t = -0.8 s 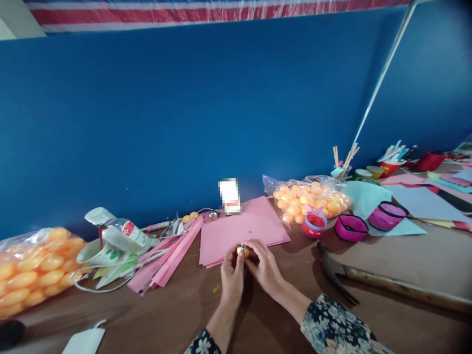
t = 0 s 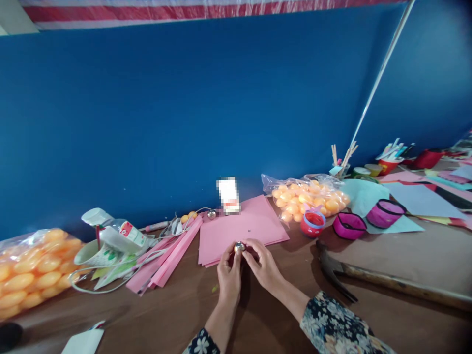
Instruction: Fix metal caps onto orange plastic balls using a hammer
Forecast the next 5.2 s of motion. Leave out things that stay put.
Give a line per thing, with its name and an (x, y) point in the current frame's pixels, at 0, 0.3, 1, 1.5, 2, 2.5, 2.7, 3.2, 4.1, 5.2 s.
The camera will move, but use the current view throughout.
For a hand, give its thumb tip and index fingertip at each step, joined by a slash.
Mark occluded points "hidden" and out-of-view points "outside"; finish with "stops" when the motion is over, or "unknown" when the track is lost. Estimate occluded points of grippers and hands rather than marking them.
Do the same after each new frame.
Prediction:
claw hammer with wooden handle: (378, 278) (378, 278) (378, 278) (378, 278) (378, 278) (378, 278) (378, 278) (378, 278) (369, 288) (301, 289)
right hand: (248, 252)/(242, 242) (248, 249)/(244, 243) (246, 250)/(243, 241) (246, 251)/(244, 242) (246, 252)/(244, 244) (247, 249)/(244, 239) (247, 250)/(243, 239) (276, 254)/(270, 239) (368, 286)/(345, 272) (295, 293)/(289, 286)

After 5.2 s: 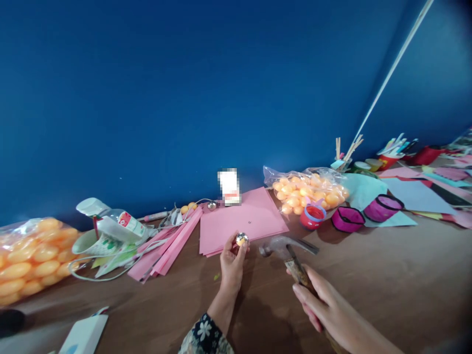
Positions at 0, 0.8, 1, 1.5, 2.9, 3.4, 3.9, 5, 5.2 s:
orange plastic ball with metal cap: (242, 240) (242, 241) (243, 242) (242, 241) (243, 242) (246, 243) (247, 242) (248, 242) (251, 246)
claw hammer with wooden handle: (304, 280) (332, 327) (325, 316) (307, 286) (307, 284) (307, 292) (301, 289) (310, 290) (310, 292)
left hand: (245, 243)/(237, 231) (247, 245)/(240, 231) (246, 245)/(239, 232) (245, 244)/(238, 232) (247, 246)/(240, 233) (250, 248)/(241, 233) (250, 248)/(243, 235) (249, 247)/(244, 234) (251, 249)/(246, 237)
right hand: (296, 283)/(289, 276) (321, 332)/(318, 330) (318, 321)/(312, 317) (303, 284)/(296, 288) (295, 275)/(299, 290) (289, 275)/(293, 287) (284, 273)/(287, 283) (290, 275)/(294, 287) (291, 275)/(294, 287)

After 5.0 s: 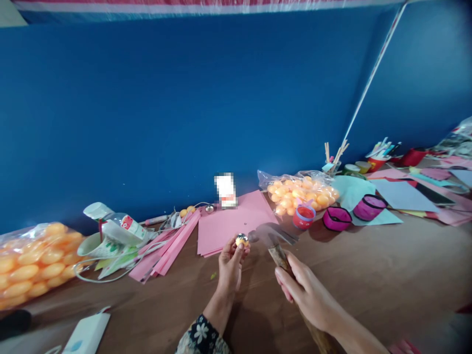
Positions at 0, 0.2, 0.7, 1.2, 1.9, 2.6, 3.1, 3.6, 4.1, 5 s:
left hand: (242, 245)/(238, 234) (244, 248)/(241, 236) (244, 248)/(243, 240) (241, 247)/(242, 242) (240, 248)/(239, 238) stops

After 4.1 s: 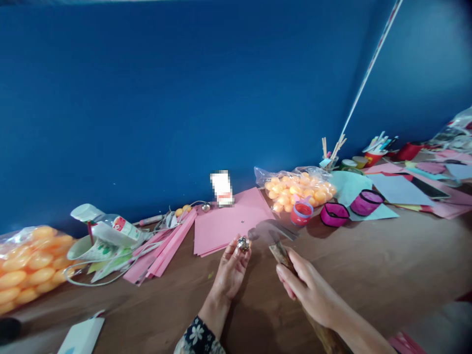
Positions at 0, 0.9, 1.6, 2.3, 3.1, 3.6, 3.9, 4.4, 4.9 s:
right hand: (280, 265)/(284, 276) (277, 268)/(278, 275) (279, 269)/(277, 269) (277, 272)/(274, 267) (276, 274)/(272, 268) (274, 270)/(274, 273) stops

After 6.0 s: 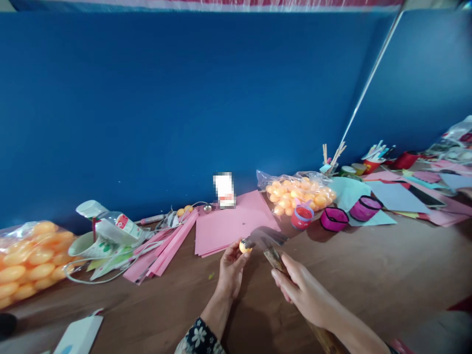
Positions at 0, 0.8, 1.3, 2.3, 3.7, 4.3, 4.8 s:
claw hammer with wooden handle: (287, 276) (286, 276) (291, 276) (288, 277) (306, 267) (343, 269) (344, 266)
left hand: (248, 252)/(241, 237) (247, 252)/(240, 236) (244, 251)/(238, 235) (241, 249)/(243, 244) stops
right hand: (277, 271)/(278, 276) (276, 271)/(278, 275) (279, 271)/(281, 279) (279, 270)/(281, 278) (301, 265)/(294, 259) (342, 269)/(335, 261) (339, 264)/(335, 257)

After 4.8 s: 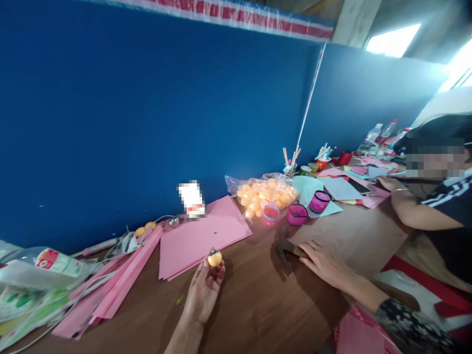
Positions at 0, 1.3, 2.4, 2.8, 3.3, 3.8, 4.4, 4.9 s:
claw hammer with wooden handle: (306, 258) (327, 264) stops
right hand: (303, 257)/(299, 251) (221, 235)/(217, 230) (307, 254)/(300, 244) (313, 253)/(305, 243) (246, 246)/(238, 242) (215, 234)/(215, 235) (223, 244)/(222, 245) (225, 248)/(222, 249)

